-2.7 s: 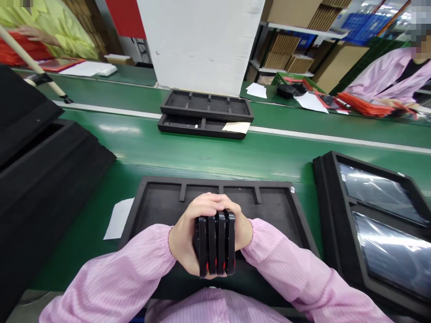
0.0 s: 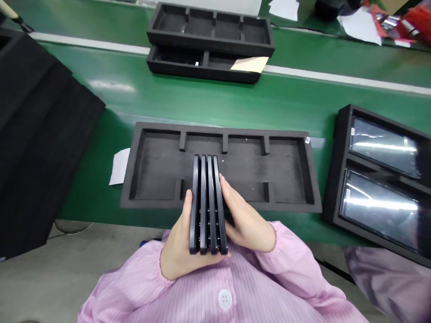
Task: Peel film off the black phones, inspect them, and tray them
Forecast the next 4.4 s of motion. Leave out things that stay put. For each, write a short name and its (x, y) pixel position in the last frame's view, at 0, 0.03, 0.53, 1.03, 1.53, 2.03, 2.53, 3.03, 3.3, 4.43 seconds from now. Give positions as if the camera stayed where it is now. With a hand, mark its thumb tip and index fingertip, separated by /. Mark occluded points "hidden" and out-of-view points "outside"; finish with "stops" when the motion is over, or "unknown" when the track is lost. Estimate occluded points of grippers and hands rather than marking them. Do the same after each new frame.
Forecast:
stack of four black phones: (207, 205) (208, 205) (213, 207) (214, 208) (218, 209) (217, 210) (217, 210) (216, 208) (216, 209) (218, 212)
left hand: (229, 265)/(185, 191) (228, 264)/(185, 191) (227, 255)/(196, 194) unknown
right hand: (222, 216)/(222, 178) (225, 217)/(222, 178) (228, 216)/(228, 184) (229, 229)/(229, 185) (233, 223)/(230, 185) (231, 218)/(228, 185) (218, 223)/(227, 184) (221, 230)/(227, 181) (220, 229)/(227, 182) (229, 216)/(228, 185)

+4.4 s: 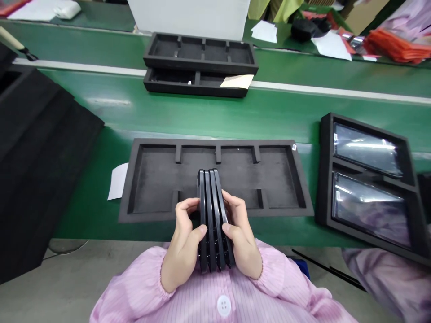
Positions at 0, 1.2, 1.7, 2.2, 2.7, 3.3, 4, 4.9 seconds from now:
stack of four black phones: (213, 220) (211, 221) (211, 222) (210, 222) (211, 222) (208, 222) (200, 177) (206, 208)
left hand: (199, 221)/(196, 200) (202, 219)/(199, 190) (202, 222)/(199, 189) (201, 227)/(199, 190) (197, 222)/(199, 190) (204, 197)/(199, 194) (218, 206)/(186, 158) (226, 247)/(204, 171)
right hand: (223, 224)/(221, 194) (214, 221)/(218, 197) (214, 223)/(218, 198) (214, 230)/(218, 200) (209, 224)/(219, 199) (204, 228)/(215, 192) (194, 209)/(214, 163) (201, 231)/(206, 169)

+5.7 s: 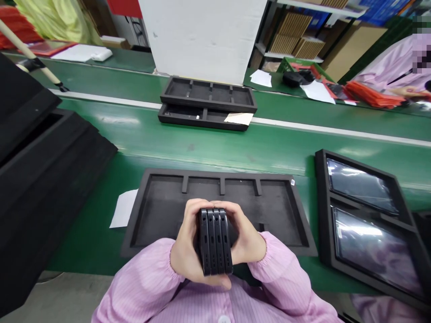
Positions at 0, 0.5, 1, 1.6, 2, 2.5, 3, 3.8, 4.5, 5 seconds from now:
stack of four black phones: (215, 241) (217, 246) (219, 245) (223, 234) (223, 232) (223, 237) (222, 238) (221, 239) (221, 238) (224, 233)
left hand: (231, 305)/(213, 204) (236, 313)/(216, 208) (239, 306)/(217, 208) (244, 290)/(221, 200) (244, 285)/(222, 198) (243, 289)/(220, 202) (242, 293)/(220, 204) (241, 286)/(219, 205) (240, 279)/(219, 204) (235, 257)/(223, 191)
right hand: (208, 276)/(216, 206) (211, 284)/(217, 209) (211, 283)/(217, 208) (212, 255)/(221, 202) (212, 251)/(221, 201) (213, 280)/(219, 204) (214, 282)/(220, 205) (213, 278)/(220, 205) (213, 274)/(220, 203) (209, 246)/(217, 208)

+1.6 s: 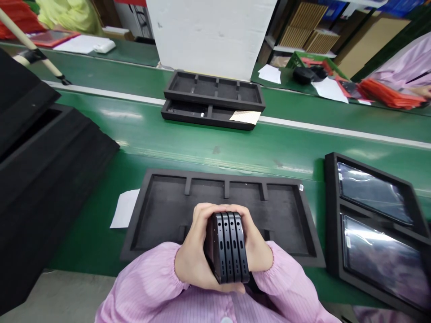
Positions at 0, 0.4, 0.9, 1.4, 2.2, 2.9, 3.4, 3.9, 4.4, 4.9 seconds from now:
stack of four black phones: (228, 248) (228, 245) (227, 250) (227, 251) (225, 252) (226, 251) (228, 245) (206, 225) (212, 245) (215, 240)
left hand: (250, 315)/(228, 210) (251, 308)/(228, 208) (249, 311)/(225, 211) (248, 317)/(226, 214) (247, 306)/(224, 215) (246, 300)/(224, 213) (240, 272)/(230, 201) (235, 236)/(175, 197) (190, 296)/(239, 201) (228, 285)/(258, 256)
right hand: (216, 267)/(226, 211) (216, 263)/(227, 210) (215, 295)/(224, 212) (217, 299)/(226, 214) (216, 294)/(225, 214) (216, 290)/(225, 212) (212, 255)/(222, 216) (205, 231)/(214, 209) (220, 276)/(203, 239) (222, 250)/(205, 196)

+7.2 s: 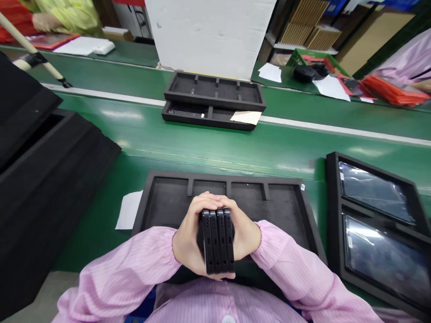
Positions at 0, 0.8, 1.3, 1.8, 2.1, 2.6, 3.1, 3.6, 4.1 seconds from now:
stack of four black phones: (218, 240) (218, 232) (219, 231) (220, 247) (221, 248) (221, 254) (220, 246) (221, 241) (221, 238)
left hand: (239, 286)/(219, 208) (237, 273)/(220, 201) (237, 273)/(220, 198) (235, 286)/(221, 215) (239, 290)/(223, 215) (238, 296)/(223, 220) (243, 300)/(223, 211) (241, 289)/(222, 204) (242, 294)/(221, 202)
right hand: (209, 266)/(212, 205) (212, 274)/(215, 199) (213, 270)/(216, 196) (210, 269)/(216, 207) (211, 270)/(215, 208) (212, 278)/(214, 211) (212, 279)/(217, 207) (211, 279)/(216, 203) (212, 278)/(215, 203)

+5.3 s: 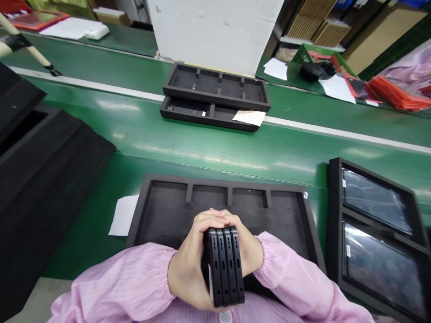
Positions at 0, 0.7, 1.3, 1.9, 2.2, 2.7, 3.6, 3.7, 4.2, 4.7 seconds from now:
stack of four black phones: (225, 266) (222, 268) (221, 268) (223, 267) (222, 263) (225, 270) (229, 274) (229, 273) (230, 279) (225, 300)
left hand: (247, 320)/(225, 228) outside/(224, 229) (241, 316)/(224, 231) (242, 318)/(227, 231) (239, 313)/(226, 229) (238, 310)/(229, 233) outside/(231, 238) outside/(231, 237) outside/(229, 241) outside/(227, 255)
right hand: (214, 301)/(215, 223) (210, 298)/(217, 224) (209, 304)/(219, 223) (209, 304)/(216, 227) (214, 283)/(218, 215) (254, 219)/(250, 194) outside/(227, 234) outside/(227, 231) outside/(226, 236) outside/(223, 254)

